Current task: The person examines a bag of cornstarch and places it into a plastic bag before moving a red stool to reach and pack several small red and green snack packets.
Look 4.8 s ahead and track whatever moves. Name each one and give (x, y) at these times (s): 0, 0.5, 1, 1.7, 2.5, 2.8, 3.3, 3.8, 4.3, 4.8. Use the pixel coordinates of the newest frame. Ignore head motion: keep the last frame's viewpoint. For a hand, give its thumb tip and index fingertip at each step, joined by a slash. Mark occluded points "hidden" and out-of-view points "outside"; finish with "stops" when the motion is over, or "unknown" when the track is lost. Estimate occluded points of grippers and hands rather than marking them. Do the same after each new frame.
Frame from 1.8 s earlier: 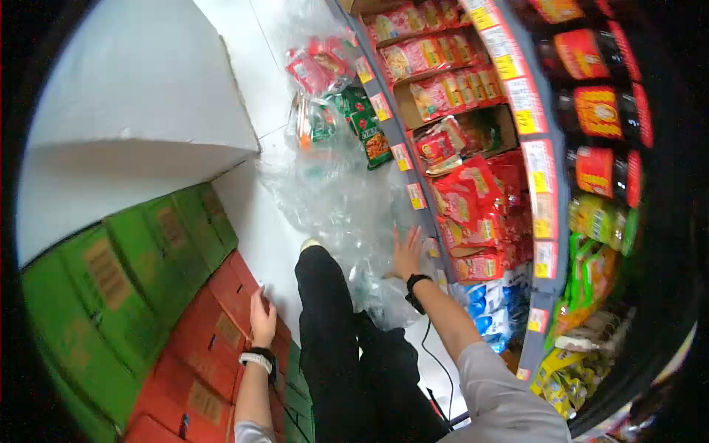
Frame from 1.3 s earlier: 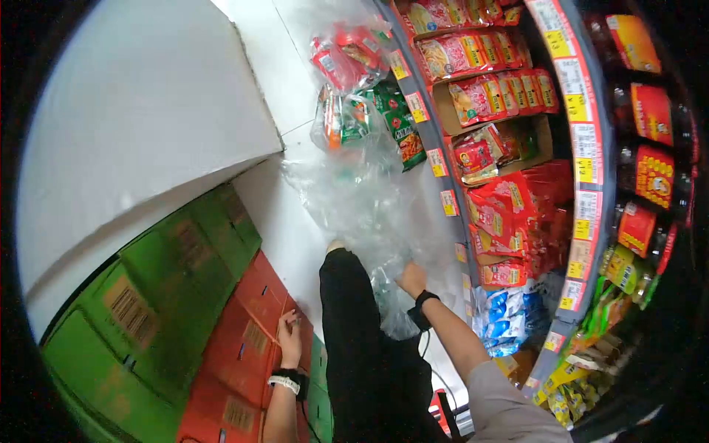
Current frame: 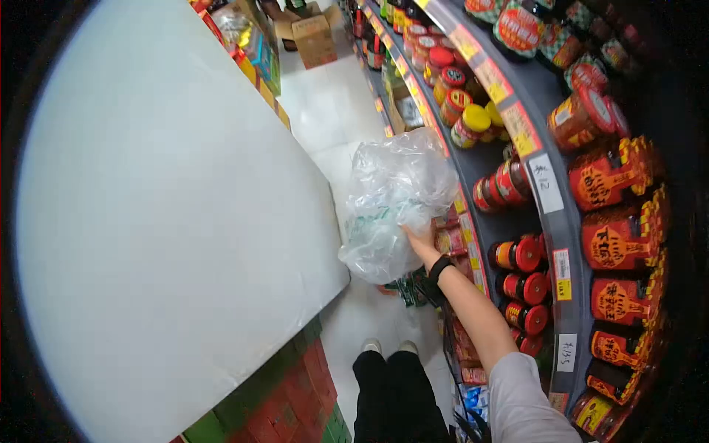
bunch of empty clear plastic bags: (395, 205) (364, 191) (360, 180) stops
clear plastic bag of red packets: (397, 233) (397, 233) (397, 233) (397, 233) (394, 232) (396, 239) (389, 268) (376, 295) (368, 286) (375, 298)
left hand: (306, 393)/(309, 392) (242, 401)/(241, 401) outside (303, 432)/(300, 434) (380, 260)/(383, 255) (374, 253)/(373, 245) (371, 283)/(370, 267) (373, 290)/(370, 273) (364, 279)/(361, 267) (358, 311)/(345, 311)
right hand: (397, 228)/(415, 214) (364, 198)/(385, 189) (409, 305)/(404, 297) (442, 355)/(437, 348) (402, 226)/(411, 214) (399, 262)/(395, 260) (398, 307)/(393, 306) (399, 301)/(392, 301) (389, 297)/(389, 289) (412, 286)/(414, 271)

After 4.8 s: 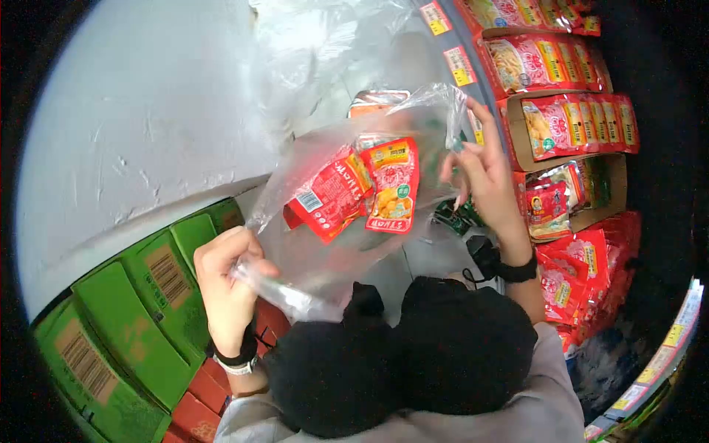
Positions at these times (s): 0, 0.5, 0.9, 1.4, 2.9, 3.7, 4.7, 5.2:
clear plastic bag of red packets: (349, 199) (370, 211) (406, 204) (361, 222) (396, 210) (396, 210) (357, 210) (364, 197)
red pickled vegetable packet: (392, 186) (403, 200) (397, 190) (397, 209) (627, 140) (550, 124) (550, 132) (550, 132)
red pickled vegetable packet: hidden hidden hidden hidden hidden hidden (341, 216) (436, 229)
left hand: (282, 259)/(248, 260) (327, 309)/(288, 244) (367, 263)/(315, 228) (304, 302)/(289, 289) (395, 207)/(406, 149) (393, 204)/(408, 166) (326, 211)/(320, 177) (369, 198)/(371, 162)
right hand: (462, 153)/(461, 110) (486, 158)/(494, 125) (403, 184)/(400, 152) (409, 184)/(423, 178) (638, 164)/(645, 159) (538, 137)/(544, 130) (351, 231)/(347, 220) (481, 250)/(490, 255)

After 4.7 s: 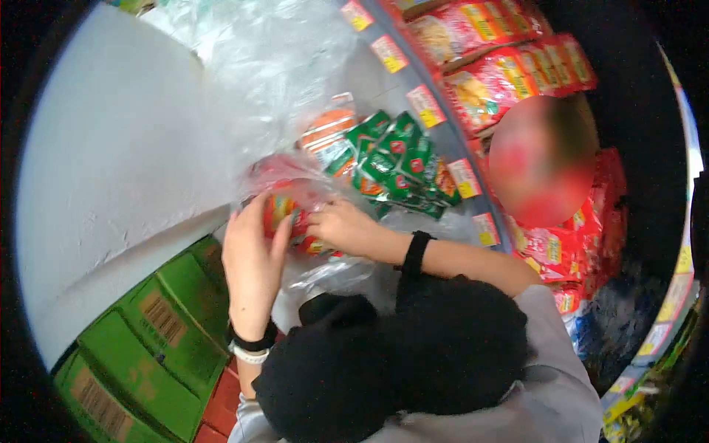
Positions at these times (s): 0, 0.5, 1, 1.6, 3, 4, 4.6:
clear plastic bag of red packets: (305, 216) (292, 200) (292, 200) (292, 200) (292, 200) (291, 213) (307, 216)
red pickled vegetable packet: (305, 227) (366, 213) (379, 153) (497, 82) (515, 74) stops
red pickled vegetable packet: hidden hidden hidden hidden hidden (298, 231) (351, 235)
left hand: (283, 224)/(271, 194) (312, 202)/(312, 168) (343, 200)/(328, 160) (441, 119)/(462, 98) (444, 121)/(462, 101) (285, 261)/(274, 249) (286, 210)/(317, 233)
right hand: (321, 240)/(316, 230) (427, 224)/(437, 225) (423, 165)/(427, 114) (507, 106)/(526, 75) (488, 92)/(485, 81) (320, 229)/(312, 197) (403, 238)/(405, 220)

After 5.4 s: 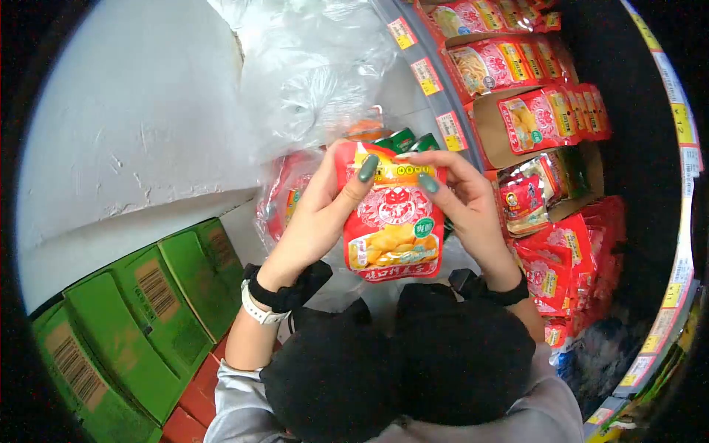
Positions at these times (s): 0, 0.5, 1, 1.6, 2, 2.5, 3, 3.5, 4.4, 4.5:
clear plastic bag of red packets: (290, 199) (290, 199) (290, 199) (290, 199) (318, 214) (319, 213) (318, 220) (315, 185) stops
red pickled vegetable packet: (391, 210) (451, 158) (529, 121) (516, 127) stops
red pickled vegetable packet: hidden hidden hidden hidden (302, 222) (316, 238) (331, 251) (380, 186) (402, 180) (404, 183)
left hand: (374, 174)/(375, 142) (369, 172)/(376, 147) (368, 194)/(384, 177) (332, 250)/(336, 233) (299, 257)/(301, 236) (298, 225)/(291, 197) (281, 195)/(282, 178) (326, 199)/(315, 199) (381, 257)/(390, 253) (367, 253)/(373, 253)
right hand: (430, 183)/(421, 148) (503, 155)/(515, 120) (548, 137)/(552, 123) (483, 150)/(480, 136) (324, 234)/(307, 205) (323, 238)/(316, 224) (335, 251)/(337, 243) (446, 174)/(449, 149) (437, 188)/(449, 130) (442, 191)/(461, 132)

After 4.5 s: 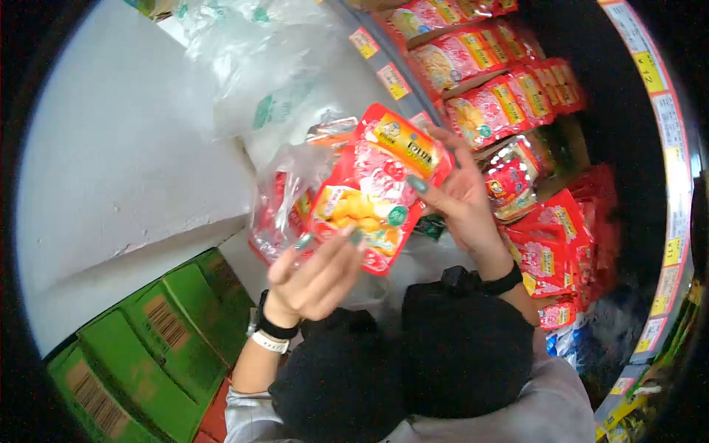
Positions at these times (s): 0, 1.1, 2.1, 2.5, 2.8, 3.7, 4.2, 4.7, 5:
clear plastic bag of red packets: (288, 205) (288, 205) (288, 205) (320, 206) (308, 217) (320, 232) (306, 214) stops
red pickled vegetable packet: (377, 188) (483, 109) (499, 105) (496, 111) (496, 111) (496, 111) (496, 111) (496, 111) hidden
red pickled vegetable packet: hidden hidden hidden hidden (306, 239) (324, 264) (378, 223) (419, 181) (505, 105)
left hand: (353, 259)/(358, 258) (440, 164)/(460, 129) (440, 173)/(456, 139) (301, 243)/(310, 223) (287, 253)/(275, 222) (249, 236)/(259, 235) (319, 201)/(347, 158) (375, 190)/(378, 138) (387, 175)/(400, 142)
right hand: (415, 189)/(426, 130) (463, 133)/(464, 104) (487, 131)/(480, 112) (350, 231)/(326, 218) (313, 219)/(298, 196) (369, 273)/(355, 264) (401, 292)/(373, 290) (448, 188)/(450, 133) (520, 114)/(543, 96)

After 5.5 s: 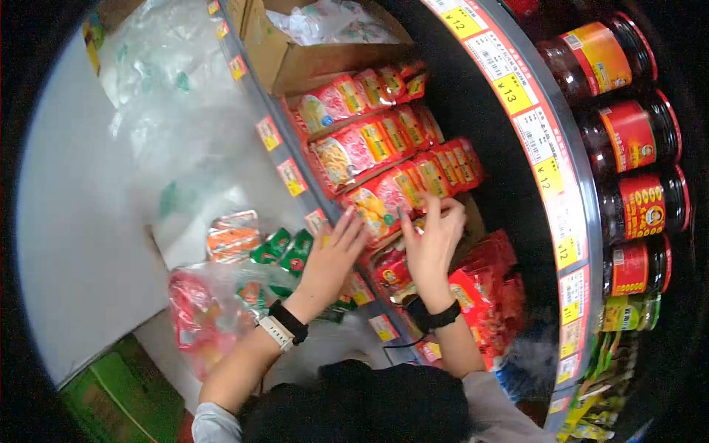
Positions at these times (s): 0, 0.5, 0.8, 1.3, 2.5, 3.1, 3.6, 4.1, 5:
clear plastic bag of red packets: (216, 310) (216, 310) (216, 310) (221, 326) (249, 348) (254, 358) (254, 358) (254, 358) (234, 324)
red pickled vegetable packet: (382, 205) (392, 194) (393, 191) (382, 213) hidden hidden hidden hidden hidden
red pickled vegetable packet: hidden hidden hidden hidden (224, 364) (211, 344) (300, 311) (379, 210) (383, 214)
left hand: (346, 260)/(367, 227) (347, 254)/(357, 230) (355, 273)/(371, 238) (226, 340)/(238, 322) (216, 402)/(214, 377) (187, 350)/(178, 322) (262, 328)/(259, 314) (260, 316)/(266, 295) (251, 374)/(232, 382)
right hand: (410, 219)/(420, 190) (381, 214)/(374, 203) (381, 213)/(382, 207) (263, 344)/(246, 331) (232, 352)/(227, 341) (263, 370)/(262, 360) (323, 307)/(324, 287) (401, 189)/(407, 169) (236, 341)/(232, 339)

